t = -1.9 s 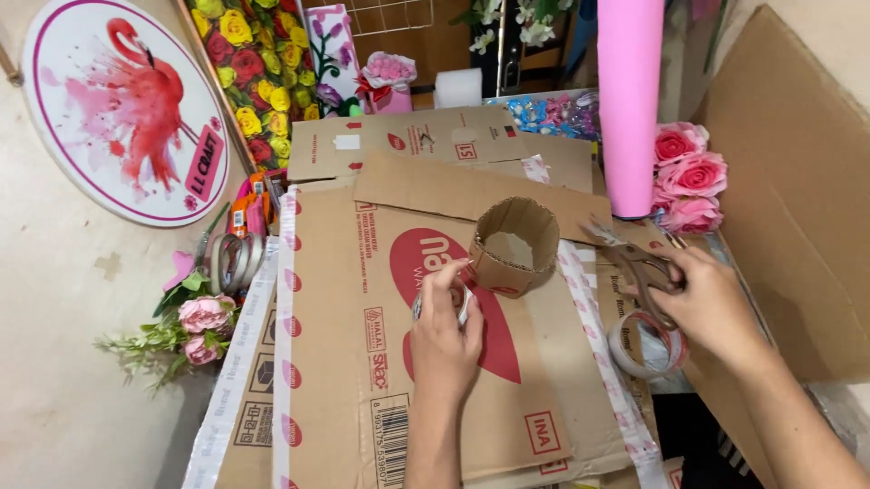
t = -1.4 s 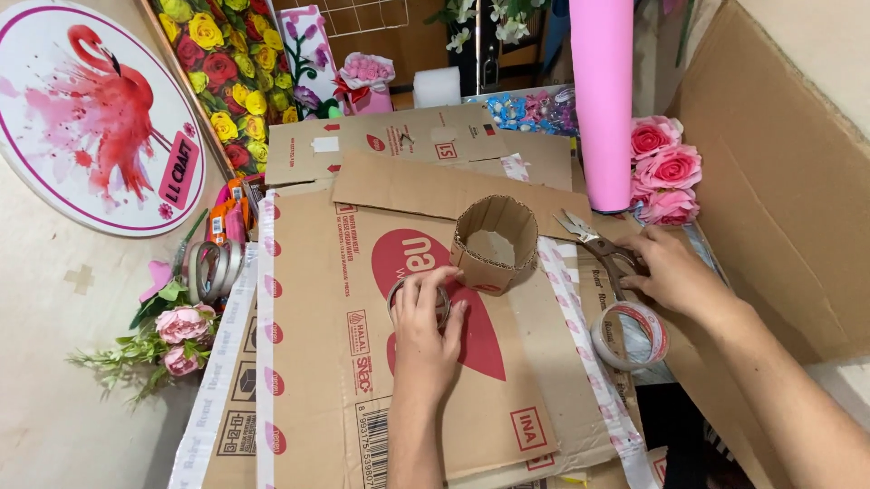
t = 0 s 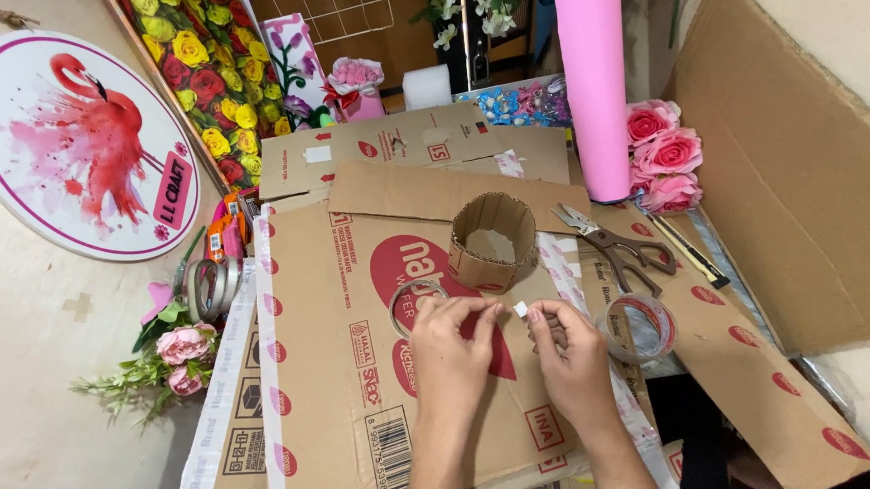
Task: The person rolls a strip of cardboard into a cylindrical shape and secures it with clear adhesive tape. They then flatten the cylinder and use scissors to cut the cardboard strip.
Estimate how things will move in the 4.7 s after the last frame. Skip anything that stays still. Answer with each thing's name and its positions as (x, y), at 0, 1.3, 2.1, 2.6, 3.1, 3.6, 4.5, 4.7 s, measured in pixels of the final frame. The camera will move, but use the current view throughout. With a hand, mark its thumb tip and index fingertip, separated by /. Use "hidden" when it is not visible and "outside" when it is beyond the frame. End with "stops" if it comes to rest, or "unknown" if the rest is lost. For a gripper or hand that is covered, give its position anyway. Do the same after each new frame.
rolled cardboard cylinder: (491, 242) (475, 318) (470, 305) (470, 301) (454, 266) (447, 259) (445, 266) (444, 268)
small white piece of tape: (521, 310) (528, 331) (506, 341) (505, 342) (488, 289) (478, 286) stops
left hand: (498, 309)/(496, 304) (516, 361)/(466, 291) (520, 356)/(459, 312) (524, 362)/(462, 323) (493, 322)/(454, 279) (479, 318)/(450, 274) (477, 323)/(449, 281) (474, 322)/(442, 281)
right hand: (533, 315)/(523, 317) (537, 339)/(529, 339) (524, 345)/(524, 344) (526, 343)/(525, 341) (502, 289)/(504, 291) (488, 284)/(490, 294) stops

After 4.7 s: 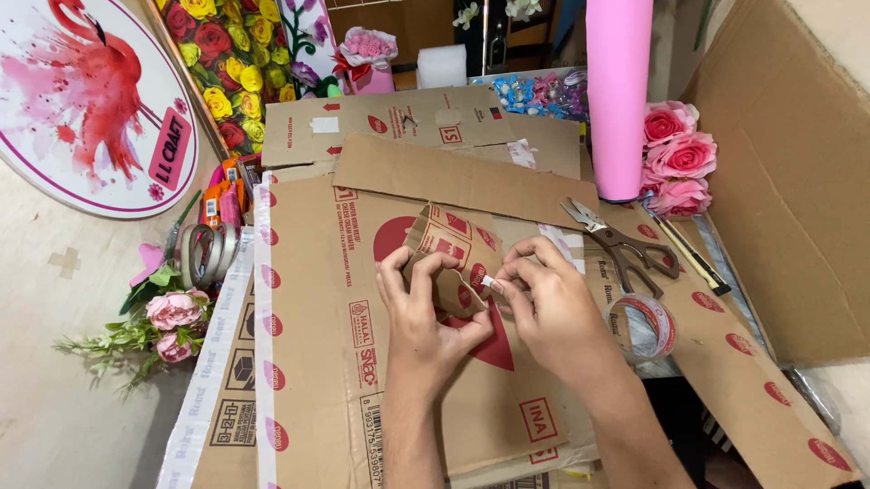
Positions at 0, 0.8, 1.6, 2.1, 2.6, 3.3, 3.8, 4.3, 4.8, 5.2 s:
rolled cardboard cylinder: (455, 254) (460, 250) (483, 256) (475, 258) (459, 262) (448, 254) (457, 262) (471, 269) (474, 275) (478, 280)
left hand: (481, 312)/(452, 267) (486, 311)/(461, 272) (498, 308)/(454, 265) (511, 318)/(469, 278) (491, 310)/(455, 284) (485, 304)/(451, 278) (493, 311)/(456, 280) (501, 324)/(457, 282) (447, 290)/(449, 277) (456, 300)/(402, 249)
right hand: (502, 280)/(499, 289) (495, 281)/(501, 295) (492, 281)/(481, 275) (491, 279)/(485, 247) (474, 290)/(467, 256) (469, 271)/(457, 265) (474, 282)/(462, 261) (490, 306)/(470, 274) (499, 308)/(480, 276) (504, 318)/(486, 285)

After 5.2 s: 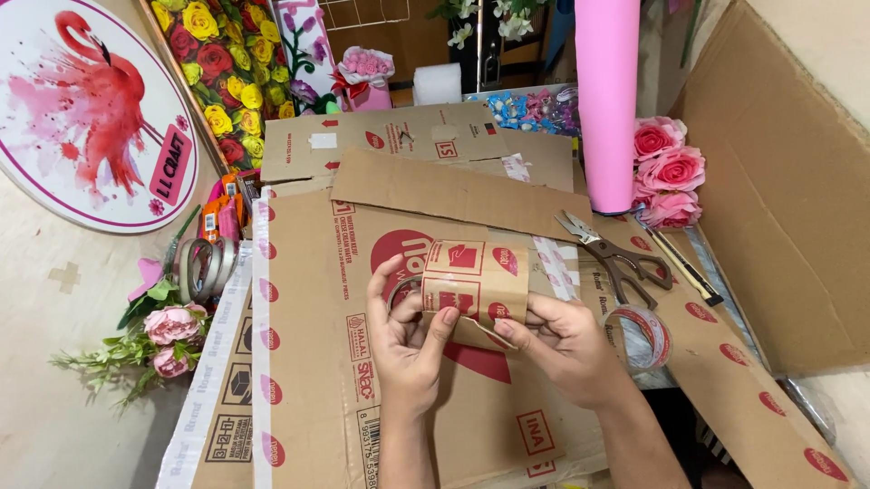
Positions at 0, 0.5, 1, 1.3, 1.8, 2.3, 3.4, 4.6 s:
left hand: (453, 311)/(400, 261) (438, 312)/(399, 262) (470, 318)/(420, 267) (468, 315)/(421, 268) (473, 320)/(432, 276) (474, 316)/(430, 273) (470, 314)/(425, 272) (475, 304)/(427, 262)
right hand: (500, 328)/(482, 296) (497, 332)/(481, 301) (494, 329)/(488, 302) (493, 327)/(485, 303) (499, 324)/(489, 302) (494, 318)/(485, 294) (494, 320)/(484, 289) (480, 305)/(476, 278)

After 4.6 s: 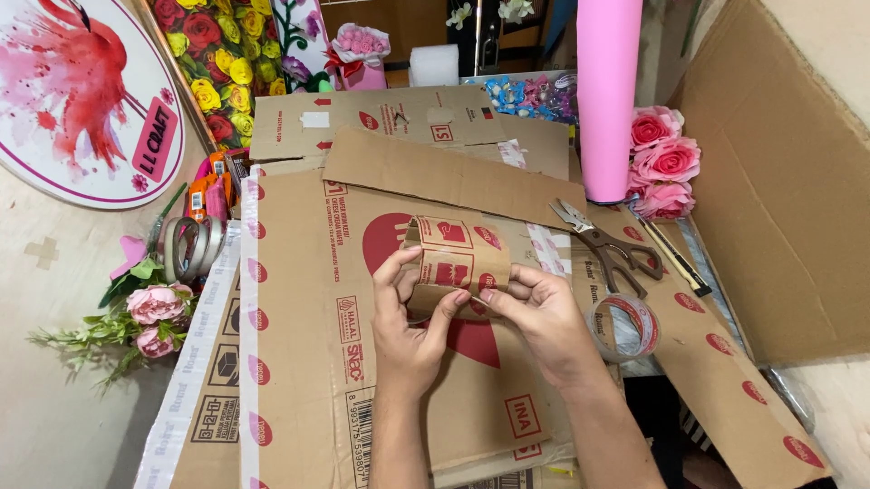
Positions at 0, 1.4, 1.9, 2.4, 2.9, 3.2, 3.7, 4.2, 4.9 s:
small white piece of tape: hidden hidden hidden hidden hidden (488, 278) (483, 299) (485, 293) (488, 282)
left hand: (469, 290)/(421, 247) (474, 302)/(444, 272) (469, 299)/(438, 268) (474, 298)/(448, 267) (471, 297)/(440, 262) (455, 289)/(439, 260) (503, 324)/(456, 286) (489, 334)/(457, 285) (487, 315)/(459, 269)
right hand: (474, 292)/(470, 264) (496, 290)/(491, 285) (494, 288)/(490, 285) (496, 289)/(491, 284) (492, 285)/(490, 283) (503, 280)/(492, 285) (485, 309)/(497, 279) (481, 307)/(479, 275) (489, 296)/(491, 250)

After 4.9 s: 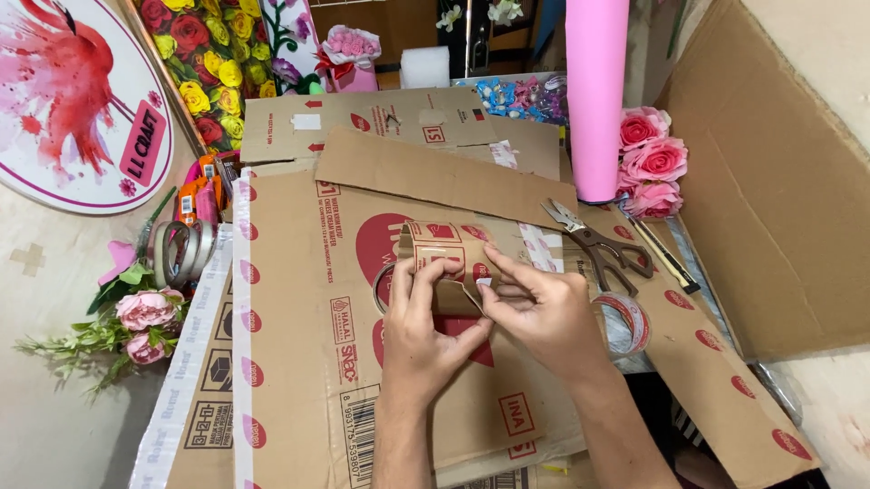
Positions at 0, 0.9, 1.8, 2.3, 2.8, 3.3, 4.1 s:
left hand: (483, 315)/(455, 269) (489, 313)/(454, 270) (495, 313)/(455, 268) (486, 314)/(452, 269) (491, 309)/(449, 262) (486, 319)/(450, 265) (438, 284)/(436, 287)
right hand: (485, 296)/(486, 250) (485, 292)/(482, 253) (481, 292)/(514, 256) (475, 286)/(497, 255) (480, 279)/(478, 283) (471, 286)/(470, 281) (488, 291)/(474, 285)

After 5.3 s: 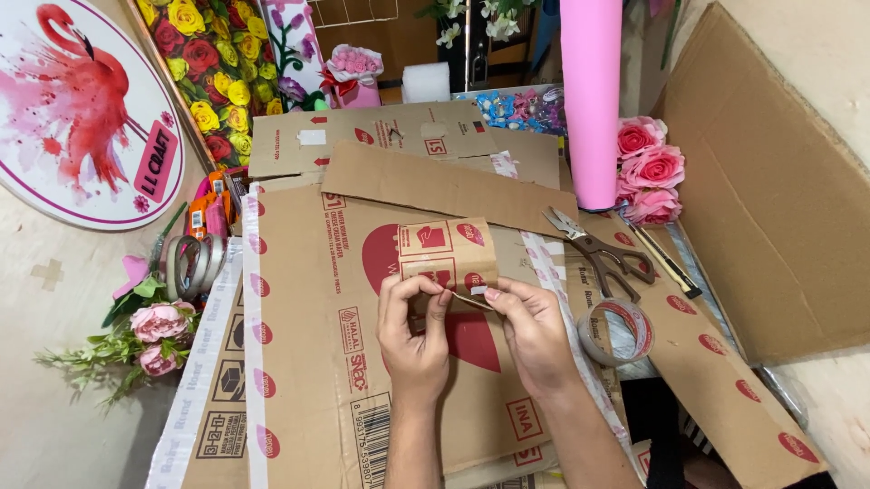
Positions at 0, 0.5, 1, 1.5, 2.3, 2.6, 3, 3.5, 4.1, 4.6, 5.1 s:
rolled cardboard cylinder: (447, 261) (447, 261) (447, 258) (447, 259) (445, 260) (445, 260) (429, 275) stops
left hand: (439, 288)/(439, 293) (439, 288)/(439, 292) (441, 288)/(441, 290) (441, 287)/(441, 291) (456, 301)/(459, 308) (460, 310)/(405, 309) (459, 294)/(449, 272) (458, 291)/(447, 269) (451, 289)/(429, 259) (446, 293)/(425, 268) (426, 311)/(419, 269)
right hand: (488, 292)/(469, 280) (483, 292)/(468, 277) (485, 288)/(470, 278) (484, 290)/(471, 279) (500, 300)/(499, 292) (500, 295)/(503, 286) (485, 293)/(485, 289) (487, 286)/(483, 287) (478, 285)/(474, 290) (488, 271)/(483, 267) (480, 281)/(477, 271)

